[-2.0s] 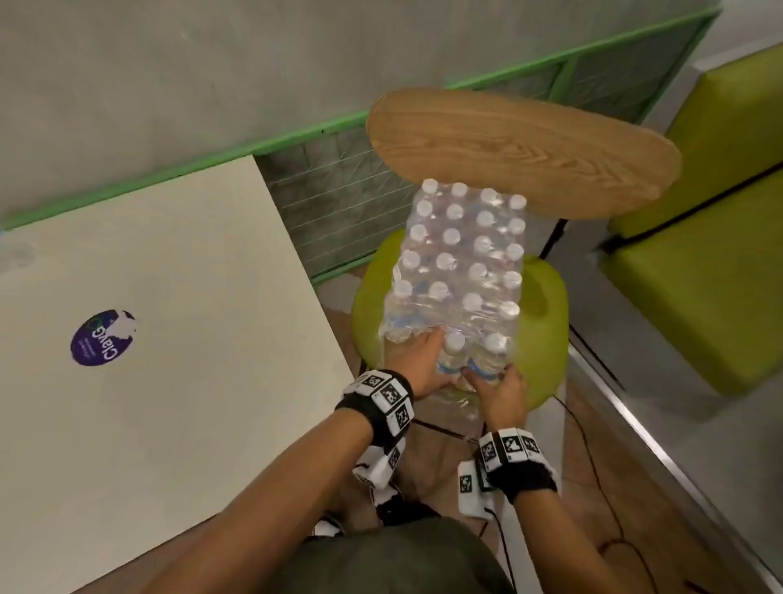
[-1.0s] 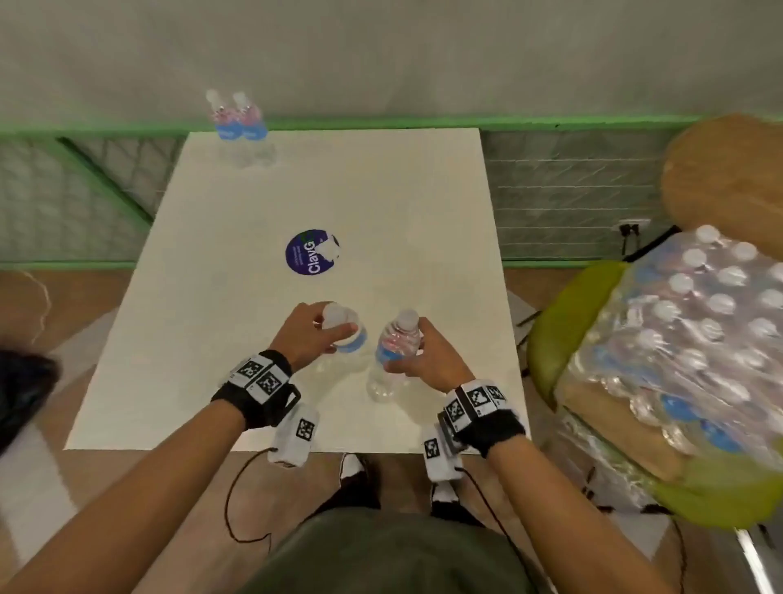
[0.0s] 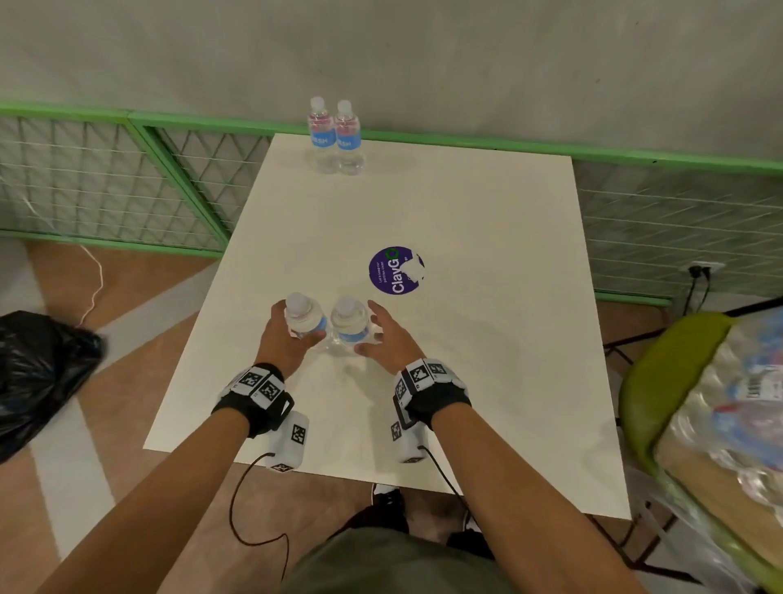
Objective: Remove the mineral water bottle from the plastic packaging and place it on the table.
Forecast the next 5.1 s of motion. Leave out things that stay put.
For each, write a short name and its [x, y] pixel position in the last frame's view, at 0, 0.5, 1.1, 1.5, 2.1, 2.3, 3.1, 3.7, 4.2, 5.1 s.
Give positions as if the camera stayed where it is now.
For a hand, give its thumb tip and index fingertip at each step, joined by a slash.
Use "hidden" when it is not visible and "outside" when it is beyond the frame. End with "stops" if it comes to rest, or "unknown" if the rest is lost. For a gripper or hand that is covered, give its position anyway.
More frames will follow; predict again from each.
small water bottle with blue label: hidden hidden hidden outside [778, 562] [702, 536] [531, 409] [312, 363] [306, 357] [293, 355]
small water bottle with blue label: hidden hidden hidden hidden hidden outside [741, 543] [395, 367] [350, 357] [350, 361]
left hand: [322, 333]/[293, 306] [418, 438]/[409, 440] [720, 521]/[726, 489] [728, 507]/[733, 478] [775, 546]/[743, 486] outside/[760, 502] [579, 448]/[563, 404] [343, 372]/[321, 359] [332, 371]/[321, 362] [754, 481]/outside
right hand: [355, 350]/[371, 304] [486, 417]/[483, 400] outside outside outside [738, 580]/[734, 559] [717, 559]/[730, 516] [381, 384]/[402, 348] [341, 380]/[357, 343] [726, 502]/[741, 498]

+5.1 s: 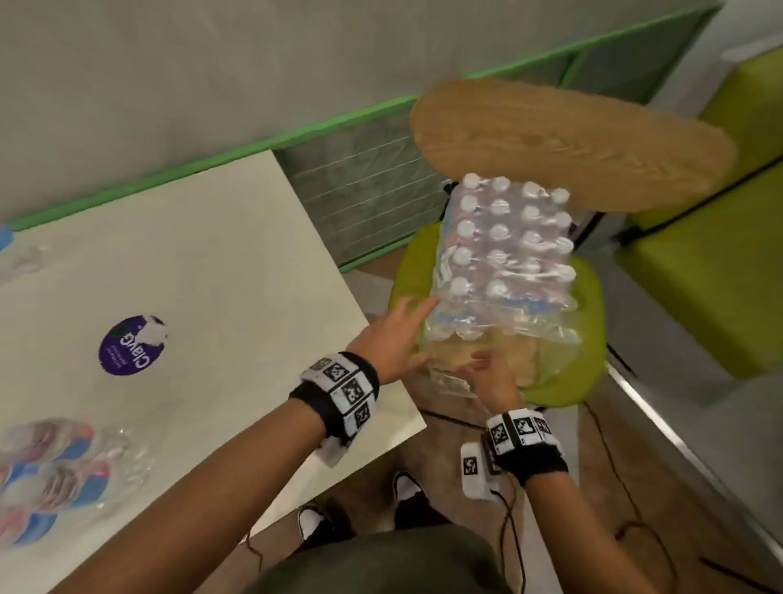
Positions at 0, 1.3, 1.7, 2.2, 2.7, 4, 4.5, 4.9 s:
small water bottle with blue label: hidden [441, 349] [404, 353] [275, 400] [106, 410] [85, 405] stops
small water bottle with blue label: hidden [453, 301] [482, 365] [332, 408] [169, 396] [147, 409] stops
left hand: [433, 354]/[437, 298] [463, 333]/[464, 314] [421, 337]/[418, 328] [288, 383]/[276, 370] [95, 402]/[91, 378] [341, 332]/[344, 300] [479, 311]/[494, 281] [480, 311]/[491, 292]
right hand: [456, 371]/[469, 360] [456, 323]/[460, 321] [473, 362]/[482, 346] [331, 425]/[319, 384] [153, 413]/[143, 374] [388, 394]/[381, 386] [528, 358]/[521, 356] [528, 329]/[530, 327]

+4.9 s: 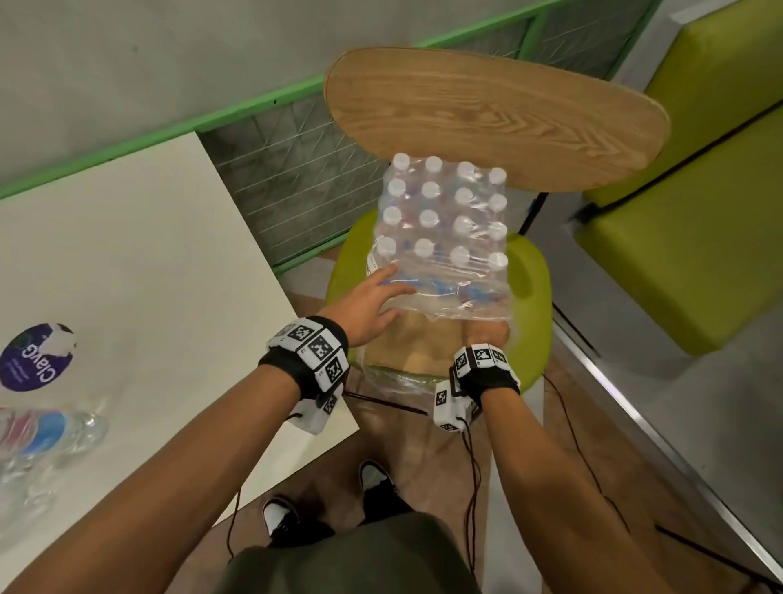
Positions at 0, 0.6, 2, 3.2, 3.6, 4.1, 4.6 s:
small water bottle with blue label: [492, 284] [385, 382] [125, 445] [45, 477] [14, 486] stops
small water bottle with blue label: hidden hidden [193, 415] [78, 393] [71, 393] stops
left hand: [401, 309]/[414, 287] [423, 382]/[401, 288] [126, 448]/[101, 428] [14, 497]/outside [150, 377]/[124, 343] [385, 313]/[395, 280] [415, 349]/[389, 301]
right hand: [465, 322]/[470, 319] [385, 403]/[388, 383] [179, 443]/[177, 395] [65, 422]/[68, 356] [261, 444]/[252, 443] [425, 335]/[423, 323] [386, 390]/[384, 353]

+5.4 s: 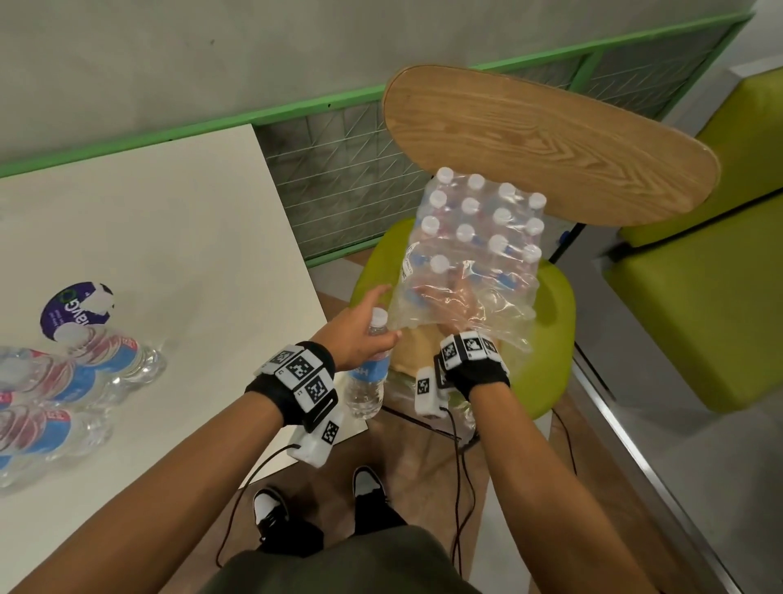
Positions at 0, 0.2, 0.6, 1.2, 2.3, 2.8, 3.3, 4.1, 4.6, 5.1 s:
small water bottle with blue label: [369, 365] [359, 359] [254, 376] [70, 426] [56, 424] stops
small water bottle with blue label: [432, 289] [433, 350] [322, 410] [136, 377] [122, 382] stops
small water bottle with blue label: hidden hidden hidden hidden hidden [526, 274] [523, 275] [399, 342] [396, 343] [351, 352]
small water bottle with blue label: hidden hidden hidden hidden hidden hidden hidden [500, 260] [496, 283] [390, 407]
left hand: [403, 333]/[391, 285] [392, 328]/[379, 281] [283, 351]/[270, 319] [94, 406]/[80, 387] [235, 334]/[230, 301] [429, 307]/[449, 283] [433, 307]/[451, 291] [427, 312]/[438, 281] [425, 312]/[435, 280] [379, 319]/[392, 289]
right hand: [434, 341]/[436, 314] [427, 341]/[436, 342] [320, 419]/[315, 380] [119, 389]/[127, 351] [264, 436]/[249, 432] [485, 343]/[481, 348] [462, 347]/[468, 355] [444, 343]/[446, 336] [473, 357]/[471, 351] [393, 420]/[398, 386]

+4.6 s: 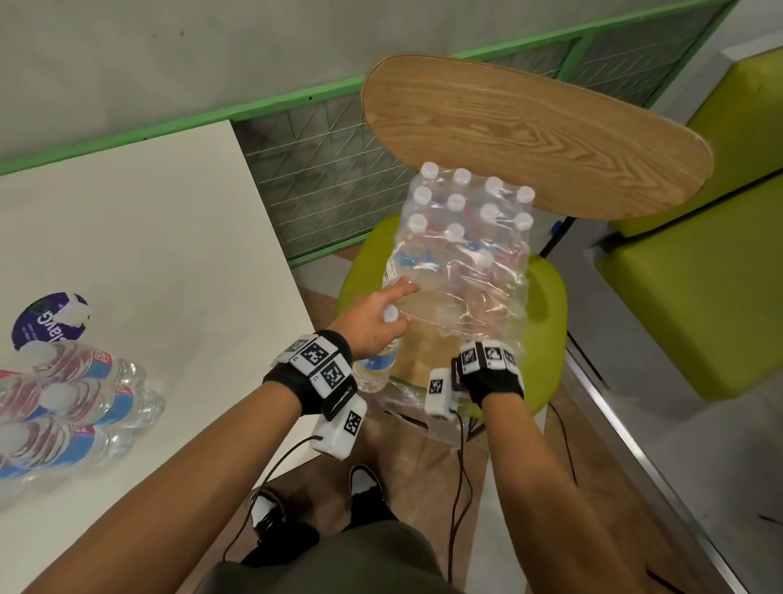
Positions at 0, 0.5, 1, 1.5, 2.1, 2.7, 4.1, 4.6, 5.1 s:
small water bottle with blue label: [379, 352] [341, 360] [158, 404] hidden hidden [117, 428] stops
small water bottle with blue label: [482, 284] [375, 418] [183, 368] [145, 366] stops
small water bottle with blue label: hidden hidden hidden hidden hidden [449, 250] [349, 369] [311, 370] [170, 418]
small water bottle with blue label: hidden hidden hidden hidden hidden [407, 244] [423, 249] [393, 391] [217, 395]
left hand: [409, 317]/[420, 283] [361, 326]/[374, 294] [148, 384]/[156, 365] [143, 416]/[109, 362] [118, 386]/[108, 356] [403, 306]/[407, 277] [374, 329]/[383, 284] [335, 337]/[346, 301] [200, 388]/[207, 362]
right hand: [461, 360]/[460, 353] [380, 429]/[384, 393] [190, 385]/[193, 343] [143, 384]/[142, 342] [233, 422]/[228, 410] [447, 325]/[443, 318] [431, 314]/[428, 308] [399, 370]/[420, 357] [232, 400]/[231, 355]

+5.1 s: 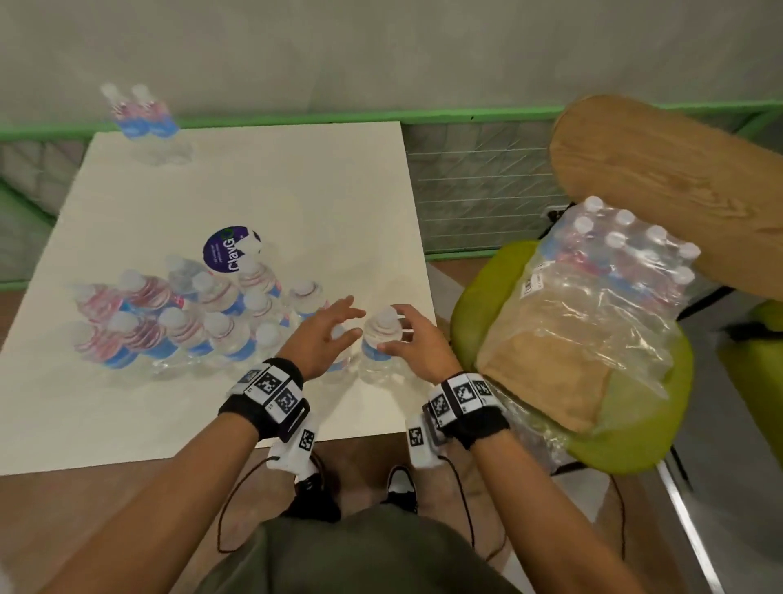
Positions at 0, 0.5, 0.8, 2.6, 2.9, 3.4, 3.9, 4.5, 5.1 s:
small water bottle with blue label: [339, 347] [324, 351] stops
small water bottle with blue label: [380, 340] [355, 340] stops
small water bottle with blue label: hidden hidden hidden [615, 331] [535, 355] [516, 350] [510, 335] [425, 357] [156, 397]
small water bottle with blue label: hidden hidden hidden [670, 267] [670, 267] [670, 267] [658, 299] [504, 394] [186, 394]
left hand: [361, 332]/[366, 313] [335, 348]/[333, 307] [331, 347]/[331, 308] [573, 313]/[581, 311] [580, 367]/[575, 298] [550, 337]/[572, 296] [538, 330]/[556, 291] [454, 343]/[467, 305] [164, 363]/[129, 326]
right hand: [378, 351]/[385, 314] [357, 352]/[355, 313] [354, 353]/[353, 312] [581, 364]/[575, 361] [524, 375]/[533, 345] [581, 378]/[588, 362] [584, 357]/[581, 360] [476, 421]/[488, 377] [222, 434]/[221, 378]

